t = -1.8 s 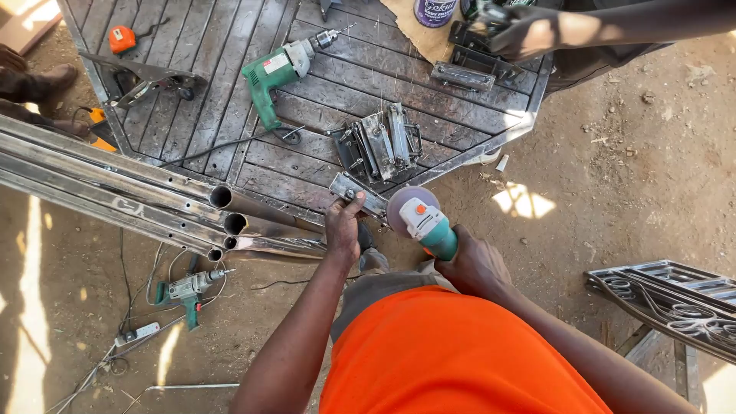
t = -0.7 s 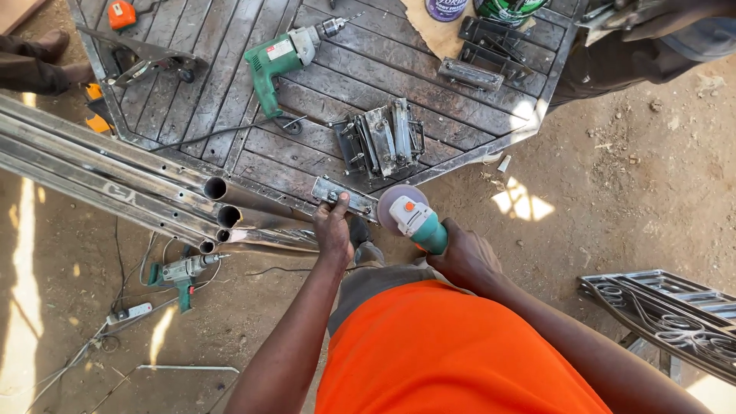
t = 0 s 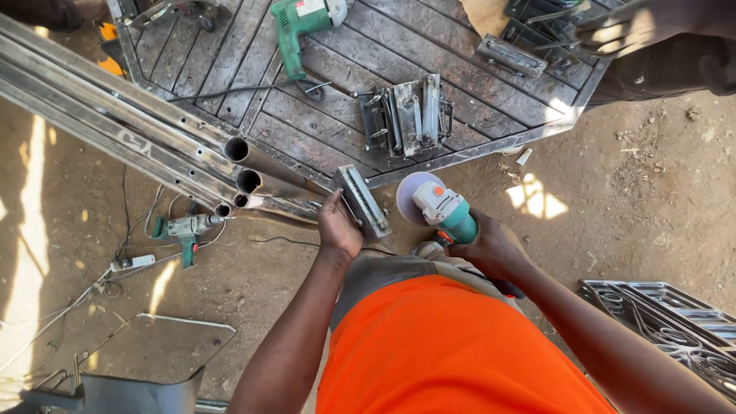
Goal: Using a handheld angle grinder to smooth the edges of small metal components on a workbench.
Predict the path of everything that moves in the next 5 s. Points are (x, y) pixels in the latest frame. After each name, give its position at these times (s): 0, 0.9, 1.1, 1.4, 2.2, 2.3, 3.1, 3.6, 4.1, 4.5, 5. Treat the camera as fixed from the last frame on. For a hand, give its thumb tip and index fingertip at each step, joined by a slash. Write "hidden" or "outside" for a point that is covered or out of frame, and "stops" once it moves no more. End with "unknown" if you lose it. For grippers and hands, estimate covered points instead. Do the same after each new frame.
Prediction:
teal and white angle grinder: (445, 212) (425, 209) (435, 206) (454, 205) (422, 233) (410, 236) (403, 235) (409, 231) (408, 236) (414, 229) (407, 256)
metal bracket with bolts: (362, 202) (372, 208) (378, 219) (390, 234) (361, 236) (354, 237) (344, 245) (355, 269) (359, 276) (354, 257) (359, 249)
left hand: (338, 188)/(354, 183) (350, 182)/(362, 184) (361, 193)/(376, 195) (377, 206)/(391, 212) (338, 216)/(353, 213) (336, 212)/(351, 209) (328, 218)/(341, 221) (354, 237)/(356, 235) (360, 246)/(362, 243) (350, 232)/(353, 228) (351, 222)/(353, 221)
right hand: (442, 250)/(455, 220) (429, 250)/(439, 223) (441, 247)/(451, 218) (461, 248)/(470, 218) (429, 280)/(436, 250) (419, 281)/(424, 251) (407, 279)/(418, 253) (424, 260)/(430, 233) (426, 266)/(430, 235) (425, 267)/(435, 240) (428, 285)/(428, 254)

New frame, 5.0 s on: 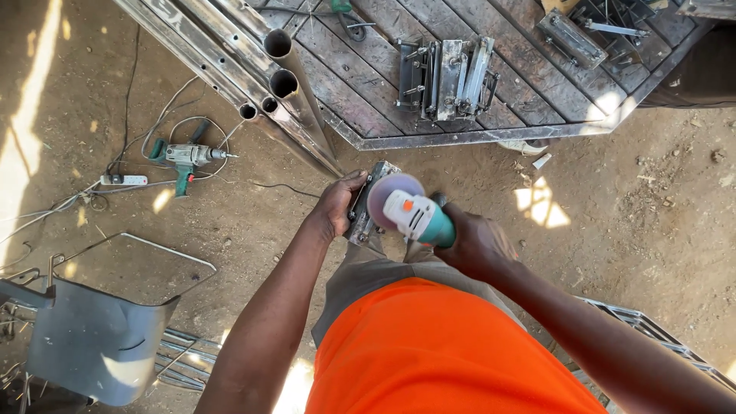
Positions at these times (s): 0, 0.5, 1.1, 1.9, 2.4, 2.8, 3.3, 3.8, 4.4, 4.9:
teal and white angle grinder: (419, 219) (436, 223) (438, 221) (435, 221) (441, 221) (429, 208) (451, 211) (450, 211) (448, 218) (445, 220)
metal bracket with bolts: (368, 205) (369, 179) (381, 179) (372, 177) (369, 154) (370, 140) (362, 146) (371, 153) (372, 160) (371, 160)
left hand: (366, 174)/(368, 174) (349, 155)/(358, 156) (367, 153)/(373, 152) (359, 151)/(373, 153) (340, 139)/(350, 131) (344, 127)/(358, 119) (334, 131)/(348, 125) (346, 135)/(357, 130) (347, 138)/(357, 136) (346, 140)/(355, 137)
right hand: (435, 251)/(441, 221) (442, 261)/(458, 233) (443, 259)/(460, 233) (443, 261)/(459, 232) (445, 271)/(450, 242) (428, 262)/(431, 239) (460, 259)/(461, 233) (453, 256)/(466, 224) (454, 262)/(463, 233) (448, 263)/(462, 234)

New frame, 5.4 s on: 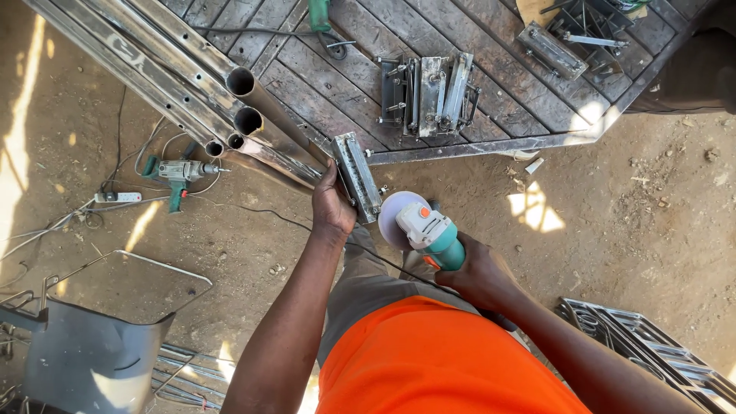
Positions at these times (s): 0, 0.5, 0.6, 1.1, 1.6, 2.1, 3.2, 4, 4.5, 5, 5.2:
teal and white angle grinder: (430, 233) (426, 242) (426, 239) (427, 209) (446, 191) (438, 195) (438, 234) (445, 228) (443, 235) (444, 228) (442, 216)
metal bracket with bolts: (357, 177) (351, 175) (352, 177) (369, 202) (370, 213) (374, 234) (381, 204) (373, 217) stops
left hand: (331, 157)/(343, 155) (324, 155)/(332, 152) (325, 158)/(333, 155) (351, 175)/(358, 174) (366, 179)/(372, 185) (379, 203)/(381, 211) (377, 175)/(382, 177) (378, 188)/(379, 195) (373, 190)/(373, 200) (357, 188)/(365, 191) (359, 189)/(369, 191)
right hand: (436, 279)/(442, 249) (438, 286)/(439, 260) (438, 288)/(439, 260) (434, 258)/(437, 234) (448, 239)/(458, 209) (445, 234)/(462, 208) (448, 278)/(450, 246) (451, 279)/(453, 252) (449, 286)/(451, 259) (450, 275)/(462, 245) (446, 264)/(464, 238)

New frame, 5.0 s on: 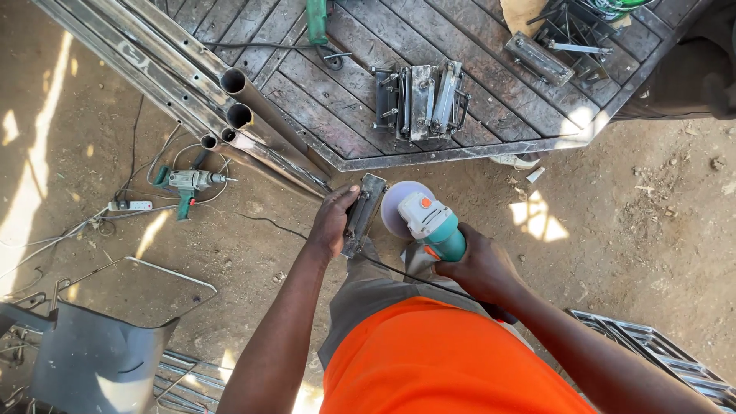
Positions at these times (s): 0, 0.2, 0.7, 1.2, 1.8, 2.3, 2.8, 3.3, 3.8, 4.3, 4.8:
teal and white angle grinder: (431, 224) (429, 212) (423, 211) (425, 206) (428, 233) (433, 242) (433, 238) (431, 238) (429, 245) (435, 243) (430, 248)
metal bracket with bolts: (363, 215) (367, 218) (371, 221) (374, 223) (382, 203) (383, 189) (382, 184) (381, 182) (383, 186) (377, 189) (368, 184)
left hand: (350, 188)/(358, 192) (352, 189)/(363, 192) (358, 190)/(372, 203) (353, 187)/(372, 204) (333, 177)/(374, 195) (325, 173)/(374, 186) (325, 169)/(373, 182) (326, 166)/(372, 181) (329, 171)/(373, 186) (335, 176)/(366, 190) (375, 181)/(360, 188)
right hand: (436, 269)/(449, 240) (433, 258)/(451, 234) (430, 252)/(448, 229) (436, 245)/(452, 223) (437, 274)/(453, 249) (437, 288)/(452, 257) (441, 283)/(451, 249) (439, 286)/(447, 251) (443, 290)/(448, 258) stops

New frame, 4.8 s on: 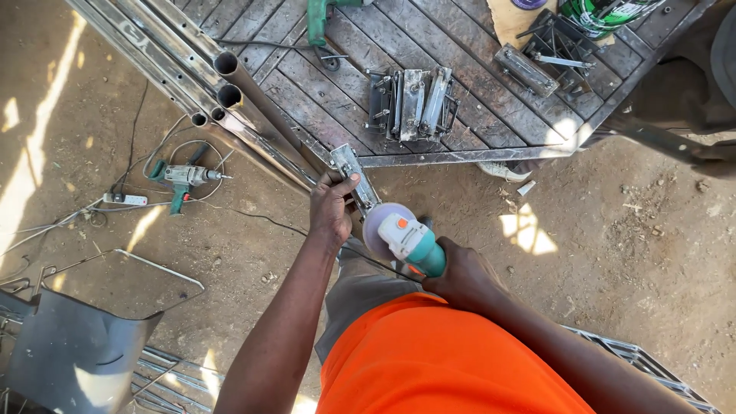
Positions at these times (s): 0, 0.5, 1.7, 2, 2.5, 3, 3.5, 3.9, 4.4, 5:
teal and white angle grinder: (412, 243) (422, 221) (463, 192) (456, 187) (465, 185) (467, 192) (475, 200) (469, 198) (411, 238) (343, 277)
metal bracket with bolts: (357, 181) (368, 192) (424, 23) stops
metal bracket with bolts: (379, 100) (379, 100) (379, 100) (393, 91) (377, 113) (348, 76) (372, 130) (335, 192) (335, 234) (298, 265)
left hand: (361, 174)/(346, 180) (357, 177)/(349, 186) (405, 7)/(398, 13) (427, 96)/(403, 83) (361, 106)/(360, 106) (306, 74)/(313, 90) (364, 151)/(351, 116) (292, 171)/(330, 173) (315, 224)/(316, 211) (255, 238)/(277, 228)
right hand: (419, 286)/(431, 255) (428, 266)/(446, 237) (439, 225)/(453, 221) (428, 218)/(444, 217) (433, 216)/(452, 215) (440, 229)/(460, 212) (446, 241)/(466, 232) (445, 245)/(461, 233) (398, 291)/(420, 269) (339, 323)/(368, 292)

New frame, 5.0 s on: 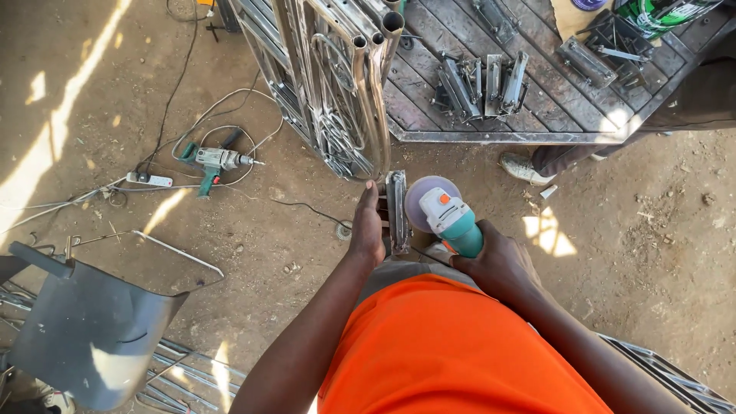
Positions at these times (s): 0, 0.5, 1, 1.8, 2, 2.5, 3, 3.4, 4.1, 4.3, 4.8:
teal and white angle grinder: (451, 221) (434, 218) (442, 204) (448, 186) (446, 185) (440, 214) (449, 223) (449, 227) (461, 212) (453, 217) (454, 209)
metal bracket with bolts: (397, 213) (390, 215) (393, 216) (394, 223) (394, 224) (392, 204) (378, 182) (372, 176) (364, 177) (365, 166) (376, 176)
left hand: (370, 177)/(372, 179) (352, 189)/(378, 191) (345, 189)/(380, 196) (356, 180)/(388, 191) (354, 181)/(387, 193) (342, 174)/(377, 182) (379, 171)/(361, 166) (365, 169)/(345, 169) (338, 157)/(344, 154) (347, 144)/(349, 145) (346, 152)/(363, 147)
right hand: (449, 262)/(472, 237) (435, 258)/(456, 234) (444, 246)/(465, 223) (452, 228)/(473, 203) (450, 226)/(471, 201) (446, 253)/(465, 228) (459, 261)/(476, 236) (459, 265)/(476, 239) (463, 256)/(476, 228) (456, 262)/(468, 228) (457, 253)/(468, 220)

